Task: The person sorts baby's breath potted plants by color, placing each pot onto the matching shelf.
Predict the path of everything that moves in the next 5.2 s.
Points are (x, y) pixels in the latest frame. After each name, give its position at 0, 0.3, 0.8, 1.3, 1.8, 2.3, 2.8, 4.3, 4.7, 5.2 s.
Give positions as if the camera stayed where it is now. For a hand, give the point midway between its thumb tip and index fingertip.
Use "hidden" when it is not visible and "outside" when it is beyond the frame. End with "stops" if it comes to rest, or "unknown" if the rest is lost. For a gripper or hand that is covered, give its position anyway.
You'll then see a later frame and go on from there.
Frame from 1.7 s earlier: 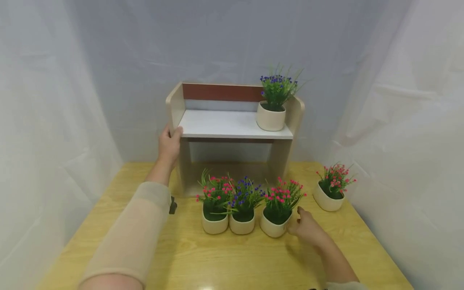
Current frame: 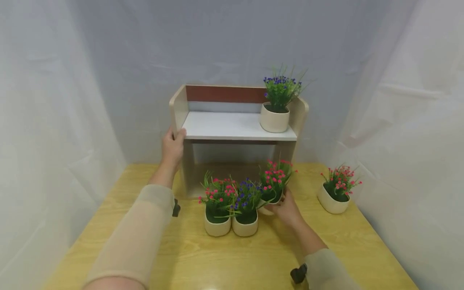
red-flowered plant in cream pot: (272, 191) (267, 186) (266, 182) (266, 178) (265, 175) (264, 172) stops
right hand: (266, 192) (261, 189) (261, 185) (264, 183) (263, 180) (263, 178) (263, 177) (262, 189) (261, 199) (251, 209)

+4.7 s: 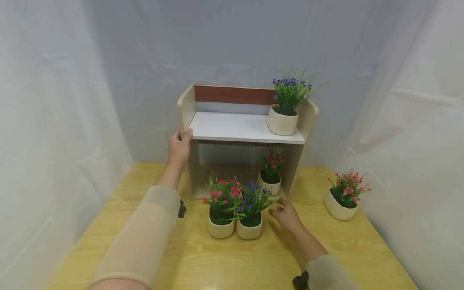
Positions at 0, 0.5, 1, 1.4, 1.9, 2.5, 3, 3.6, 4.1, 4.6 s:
purple-flowered plant in cream pot: (249, 215) (249, 215) (250, 215) (250, 215) (252, 214) (260, 199) (263, 182) (258, 167) (250, 150) (244, 134)
right hand: (266, 202) (255, 211) (245, 216) (239, 216) (241, 215) (249, 199) (254, 185) (255, 171) (248, 156) (241, 139)

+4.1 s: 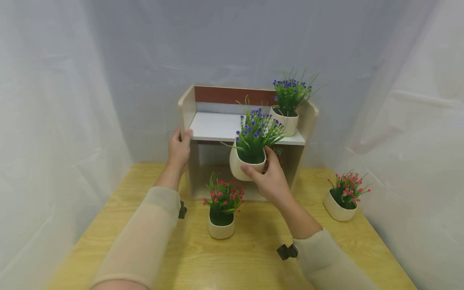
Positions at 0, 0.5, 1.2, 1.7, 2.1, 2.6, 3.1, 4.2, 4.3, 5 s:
purple-flowered plant in cream pot: (250, 150) (244, 133) (233, 119) (232, 114) (231, 111) (230, 109) stops
right hand: (247, 155) (240, 138) (231, 125) (229, 121) (228, 119) (223, 120) (226, 118) (227, 117) (228, 116) (230, 120)

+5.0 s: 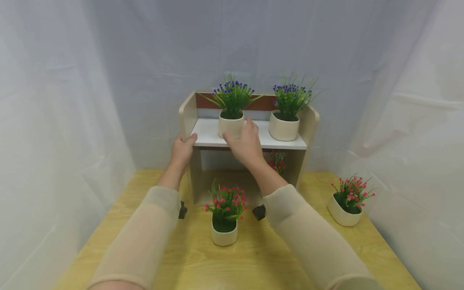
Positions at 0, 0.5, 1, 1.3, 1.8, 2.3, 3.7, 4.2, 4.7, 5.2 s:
red-flowered plant in cream pot: (225, 221) (225, 221) (225, 221) (225, 221) (225, 221) (225, 221) (224, 219) (224, 217) (222, 206) (219, 195)
right hand: (231, 126) (239, 139) (249, 160) (253, 173) (249, 194) (235, 215) (219, 222) (218, 220) (216, 208) (215, 198)

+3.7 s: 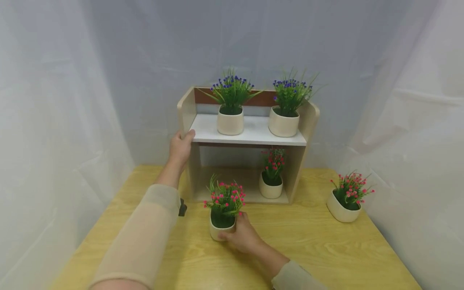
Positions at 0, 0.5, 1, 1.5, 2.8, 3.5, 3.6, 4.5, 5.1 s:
red-flowered plant in cream pot: (223, 216) (222, 214) (221, 202) (218, 192) (215, 183) (213, 178) stops
right hand: (218, 219) (217, 217) (215, 204) (214, 195) (209, 189) (207, 187) (207, 188) (212, 183) (218, 176)

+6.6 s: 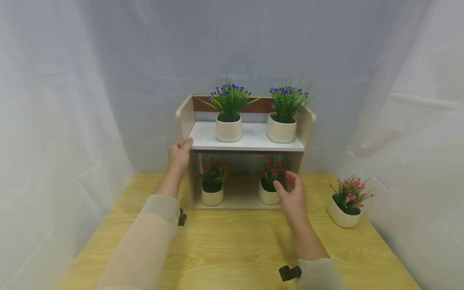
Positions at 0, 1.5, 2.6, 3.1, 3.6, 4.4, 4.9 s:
pink-flowered plant in cream pot: (346, 205) (346, 205) (347, 204) (347, 203) (347, 203) (342, 201) (337, 197)
right hand: (273, 176) (334, 210) (341, 209) (341, 208) (341, 208) (334, 206) (330, 202)

